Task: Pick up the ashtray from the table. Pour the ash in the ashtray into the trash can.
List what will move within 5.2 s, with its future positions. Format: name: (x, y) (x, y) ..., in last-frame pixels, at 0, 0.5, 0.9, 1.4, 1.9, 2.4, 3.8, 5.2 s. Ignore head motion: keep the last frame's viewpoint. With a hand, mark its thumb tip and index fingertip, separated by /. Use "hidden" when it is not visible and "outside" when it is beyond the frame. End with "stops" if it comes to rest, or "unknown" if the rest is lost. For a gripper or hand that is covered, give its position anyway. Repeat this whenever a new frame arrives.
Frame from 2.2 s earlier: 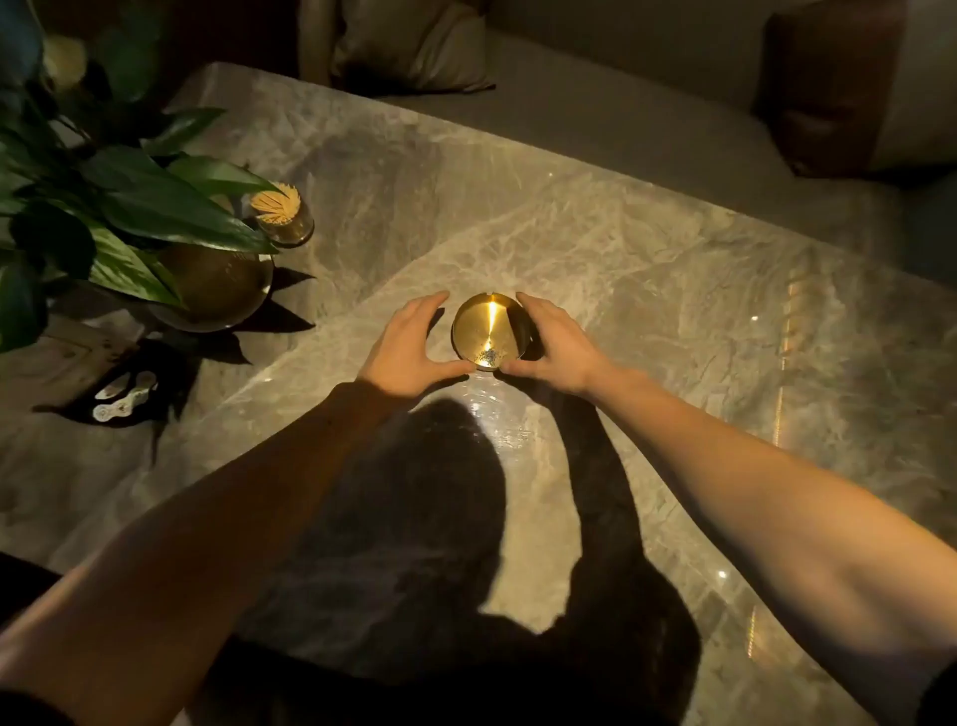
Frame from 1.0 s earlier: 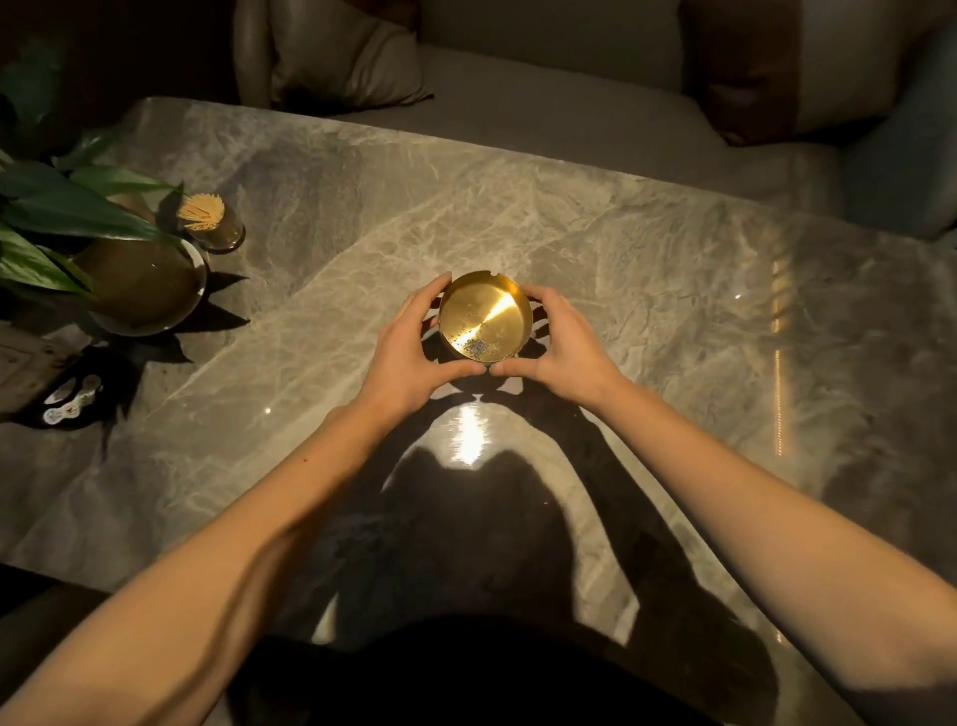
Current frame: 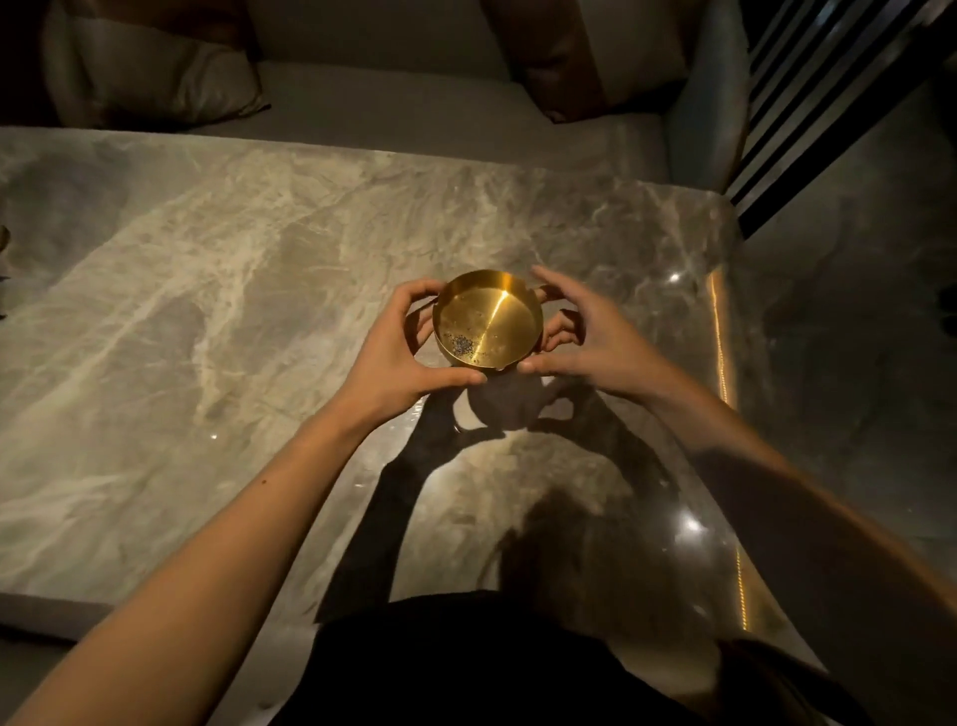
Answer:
round gold metal ashtray: (487, 320) (547, 313) (550, 309) (715, 313) (867, 348) (847, 385) (704, 448) (684, 440)
left hand: (478, 389)/(447, 296) (549, 376)/(509, 267) (546, 370)/(518, 280) (724, 371)/(666, 286) (877, 390)/(815, 329) (872, 409)/(808, 365) (703, 449)/(690, 445) (678, 430)/(672, 442)
right hand: (519, 371)/(529, 274) (561, 368)/(586, 282) (582, 356)/(593, 277) (741, 364)/(743, 288) (904, 381)/(887, 330) (882, 412)/(861, 381) (722, 450)/(711, 449) (698, 433)/(694, 447)

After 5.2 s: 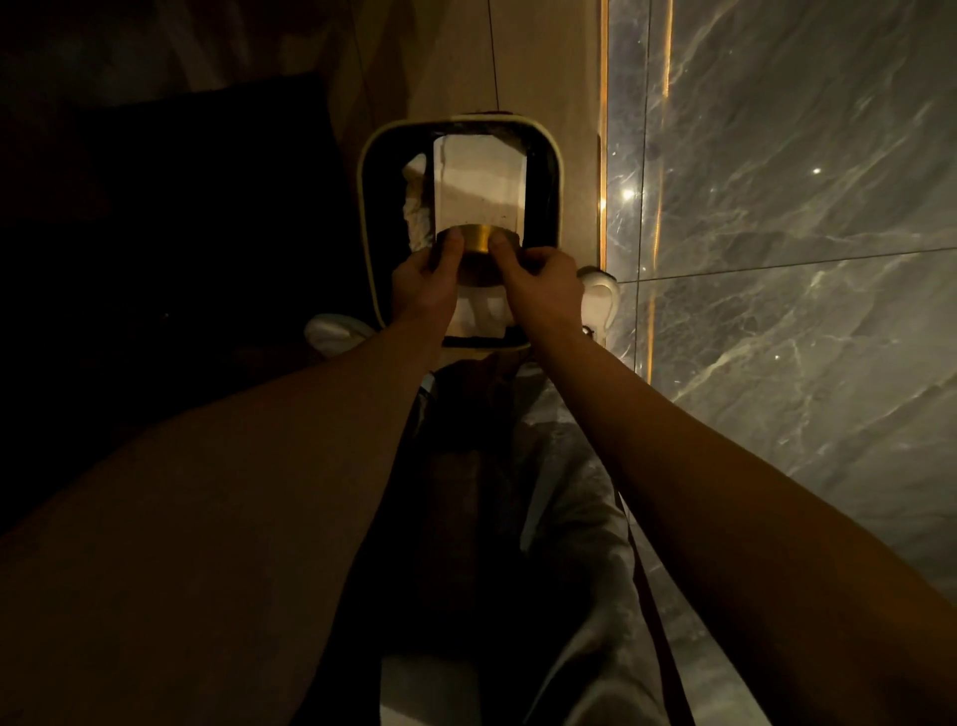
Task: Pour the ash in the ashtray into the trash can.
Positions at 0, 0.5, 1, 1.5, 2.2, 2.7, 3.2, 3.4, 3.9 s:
round gold metal ashtray: (477, 253) (480, 255) (486, 247) (486, 244) (493, 241) (483, 243) (483, 247) (480, 243) (480, 253)
left hand: (457, 233)/(464, 252) (458, 225)/(457, 257) (459, 243)/(443, 229) (503, 307)/(440, 206) (511, 297)/(459, 189) (513, 302)/(467, 210) (518, 303)/(468, 211) (512, 298)/(468, 211) (512, 309)/(464, 222)
right hand: (498, 236)/(514, 254) (498, 222)/(511, 248) (519, 218)/(520, 228) (519, 234)/(520, 224) (516, 234)/(519, 176) (503, 267)/(488, 209) (504, 265)/(490, 207) (509, 263)/(494, 203) (503, 246)/(501, 183)

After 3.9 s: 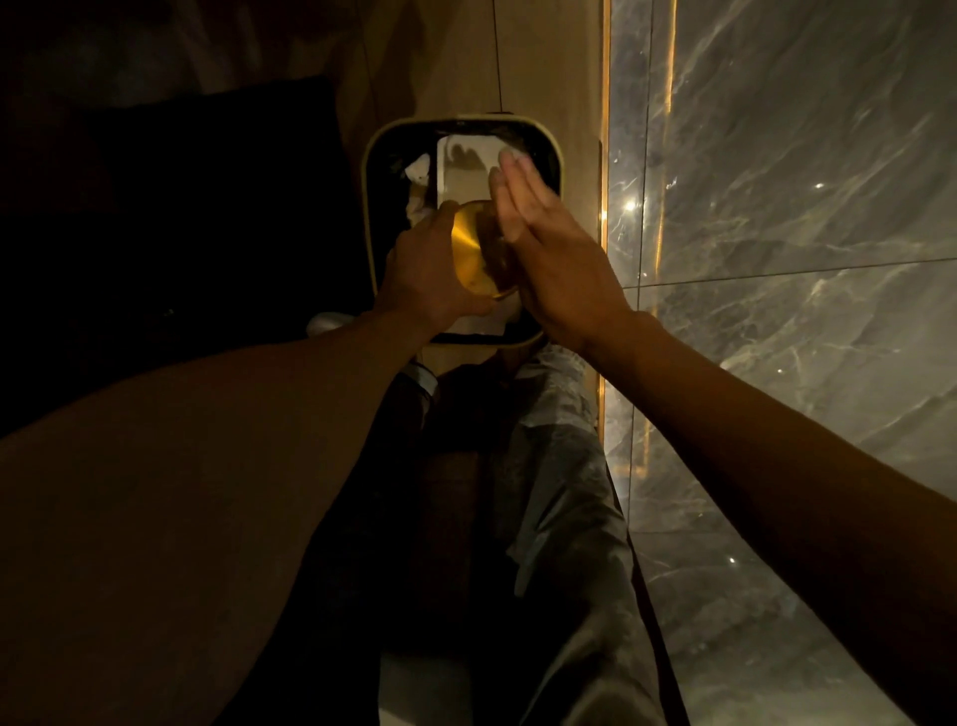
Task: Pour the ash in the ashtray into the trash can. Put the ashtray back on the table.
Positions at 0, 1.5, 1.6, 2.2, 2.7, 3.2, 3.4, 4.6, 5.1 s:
round gold metal ashtray: (480, 249) (479, 237) (482, 245) (511, 241) (547, 235) hidden hidden hidden hidden
left hand: (511, 304)/(465, 218) (513, 298)/(468, 208) (514, 299)/(467, 206) (532, 253)/(494, 240) (490, 172)/(511, 177) unknown
right hand: (503, 239)/(502, 177) (504, 264)/(494, 203) (503, 270)/(493, 212) (553, 208)/(533, 196) (627, 207)/(604, 210) unknown

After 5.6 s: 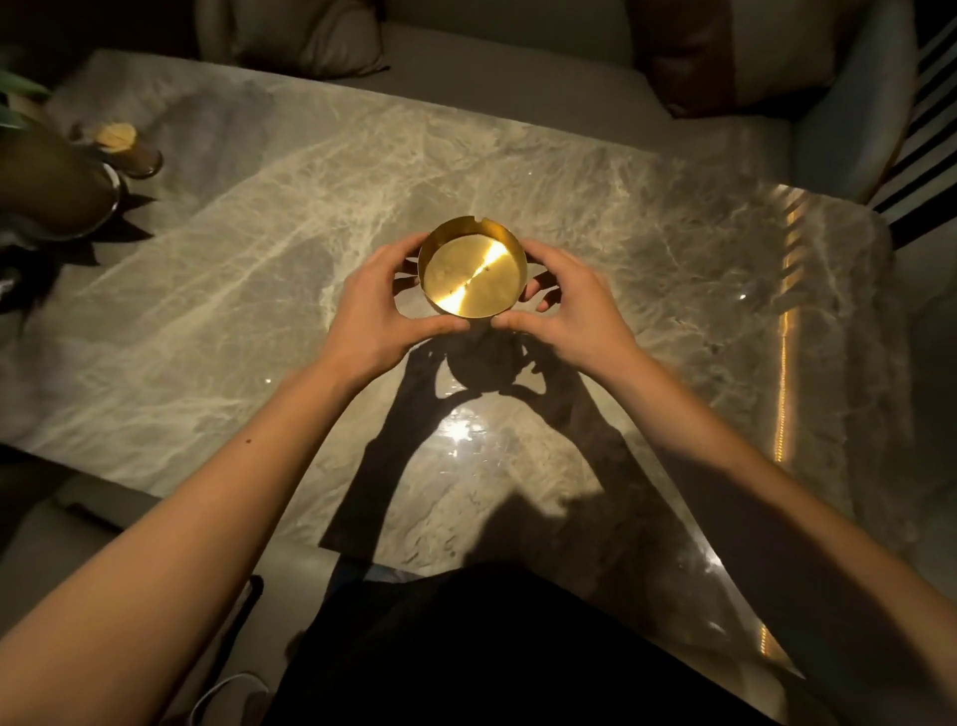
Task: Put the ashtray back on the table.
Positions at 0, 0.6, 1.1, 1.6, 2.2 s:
round gold metal ashtray: (473, 268) (246, 261) (36, 297) outside outside
left hand: (469, 326)/(435, 238) (228, 313)/(215, 235) (35, 345)/(0, 275) outside outside
right hand: (486, 321)/(507, 242) (250, 306)/(284, 240) (52, 337)/(81, 268) (4, 364)/(27, 304) (10, 366)/(31, 313)

